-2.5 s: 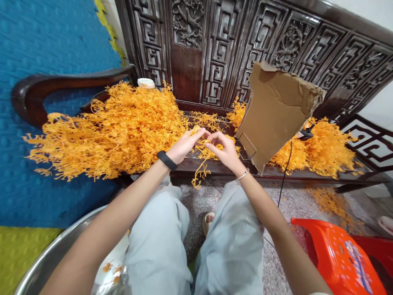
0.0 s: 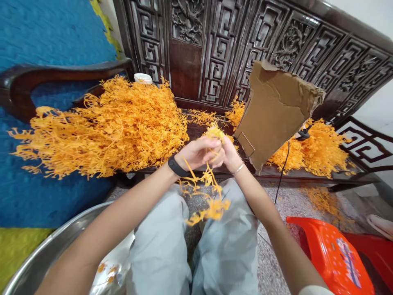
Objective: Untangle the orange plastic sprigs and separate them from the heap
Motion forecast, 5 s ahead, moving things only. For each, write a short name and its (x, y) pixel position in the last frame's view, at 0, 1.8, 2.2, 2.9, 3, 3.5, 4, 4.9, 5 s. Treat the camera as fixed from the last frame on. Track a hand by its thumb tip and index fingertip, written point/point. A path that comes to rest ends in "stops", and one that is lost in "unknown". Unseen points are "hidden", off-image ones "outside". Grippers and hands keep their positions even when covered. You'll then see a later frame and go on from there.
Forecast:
orange plastic sprig: (206, 190) (198, 144) (204, 149) (203, 164) (203, 167) (209, 172) (189, 171) (193, 173) (192, 173)
left hand: (224, 141)/(202, 159) (207, 124)/(204, 135) (215, 138)/(209, 147) (216, 148)/(206, 157) (215, 150)/(200, 159) (212, 150)/(193, 161) (210, 155)/(204, 160) (207, 158)/(201, 165) (207, 157)/(200, 165)

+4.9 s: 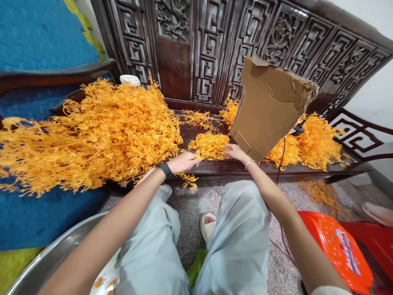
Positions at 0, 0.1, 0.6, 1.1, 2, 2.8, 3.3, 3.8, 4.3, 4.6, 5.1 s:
orange plastic sprig: (189, 177) (187, 178) (191, 181) (196, 179) (198, 175) (207, 166) (195, 157) (193, 166) (197, 166) (193, 172) (193, 172)
left hand: (202, 161)/(197, 168) (203, 160)/(195, 168) (209, 165)/(200, 173) (208, 164)/(197, 170) (205, 143)/(199, 157) (197, 139)/(203, 143) (188, 135)/(194, 135) (179, 130)/(187, 133) (211, 154)/(209, 150) (216, 159)/(209, 149) (214, 154)/(211, 157)
right hand: (224, 153)/(222, 150) (225, 149)/(223, 147) (203, 164)/(204, 165) (205, 160)/(207, 158) (220, 133)/(219, 135) (229, 152)/(228, 150) (219, 138)/(216, 146) (199, 156)/(199, 153) (208, 149)/(210, 147) (208, 148)/(210, 147) (212, 143)/(215, 145)

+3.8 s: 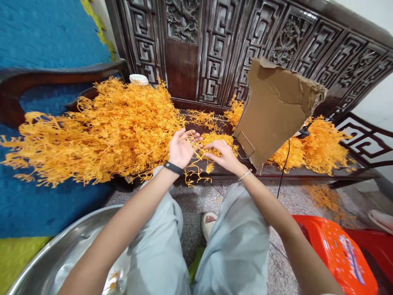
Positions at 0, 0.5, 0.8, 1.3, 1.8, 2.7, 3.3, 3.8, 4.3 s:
orange plastic sprig: (198, 165) (202, 165) (198, 170) (198, 170) (201, 175) (189, 172) (193, 178) (194, 171) (192, 170)
left hand: (186, 129)/(193, 132) (216, 153)/(214, 149) (220, 158)/(213, 148) (219, 154)/(216, 156) (216, 151)/(209, 155) (209, 156)/(201, 158) (201, 157)/(193, 166) (209, 148)/(205, 156) (203, 139)/(200, 148)
right hand: (204, 155)/(204, 152) (214, 148)/(215, 146) (213, 147)/(216, 146) (217, 143)/(220, 145) (218, 143)/(219, 146) (219, 146)/(222, 148) (228, 139)/(230, 142) (226, 145)/(229, 145) (231, 148)/(231, 146)

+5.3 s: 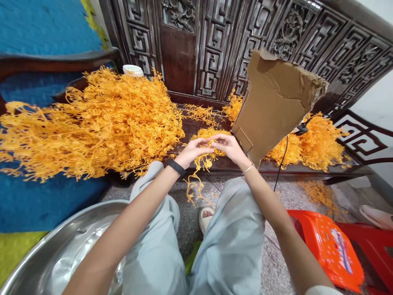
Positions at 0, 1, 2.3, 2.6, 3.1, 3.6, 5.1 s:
orange plastic sprig: (198, 169) (192, 168) (180, 170) (182, 169) (180, 167) (181, 162) (203, 158)
left hand: (215, 150)/(212, 144) (210, 147)/(208, 151) (202, 150)/(199, 158) (190, 154)/(194, 158) (204, 140)/(203, 145) (198, 137)/(201, 139) (212, 140)/(211, 140)
right hand: (210, 145)/(209, 141) (213, 142)/(217, 144) (215, 144)/(217, 145) (220, 143)/(221, 144) (228, 129)/(230, 131) (230, 145)/(229, 143) (215, 140)/(216, 141)

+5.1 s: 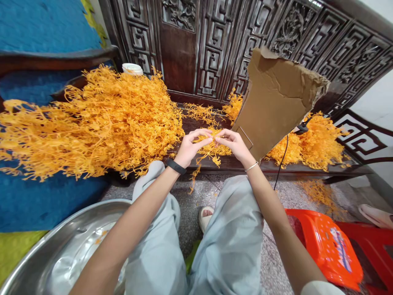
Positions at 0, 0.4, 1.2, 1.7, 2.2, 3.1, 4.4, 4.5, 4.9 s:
orange plastic sprig: (203, 157) (214, 159) (206, 161) (198, 167) (193, 170) (196, 169) (206, 165) stops
left hand: (212, 139)/(212, 139) (216, 144)/(213, 143) (208, 139)/(208, 144) (205, 138)/(202, 149) (199, 142)/(183, 157) (203, 140)/(199, 154) (212, 145)/(203, 146) (213, 144)/(203, 146) (213, 143)/(209, 146)
right hand: (215, 139)/(217, 140) (217, 138)/(218, 141) (216, 139)/(218, 142) (212, 141)/(215, 144) (207, 145)/(210, 148) (223, 134)/(222, 132) (217, 139)/(221, 142) (210, 147)/(216, 144) (211, 146)/(213, 146)

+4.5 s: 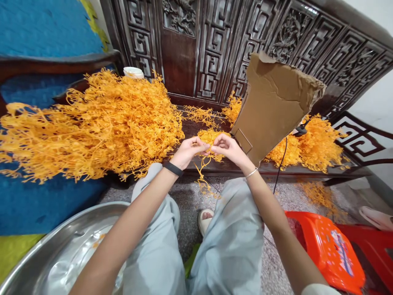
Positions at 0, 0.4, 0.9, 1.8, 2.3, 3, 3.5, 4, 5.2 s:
orange plastic sprig: (205, 166) (207, 167) (207, 169) (212, 170) (193, 172) (189, 172) (193, 168) (195, 165) (198, 174)
left hand: (212, 147)/(203, 148) (213, 146)/(208, 149) (217, 151)/(211, 152) (212, 144)/(211, 150) (188, 126)/(193, 155) (170, 122)/(181, 149) (182, 124)/(188, 148) (183, 124)/(199, 143) (206, 137)/(213, 160)
right hand: (210, 149)/(215, 146) (210, 149)/(213, 148) (212, 149)/(215, 148) (217, 146)/(221, 145) (210, 149)/(213, 149) (235, 132)/(234, 140) (227, 139)/(231, 137) (231, 142)/(232, 139) (203, 155)/(207, 154)

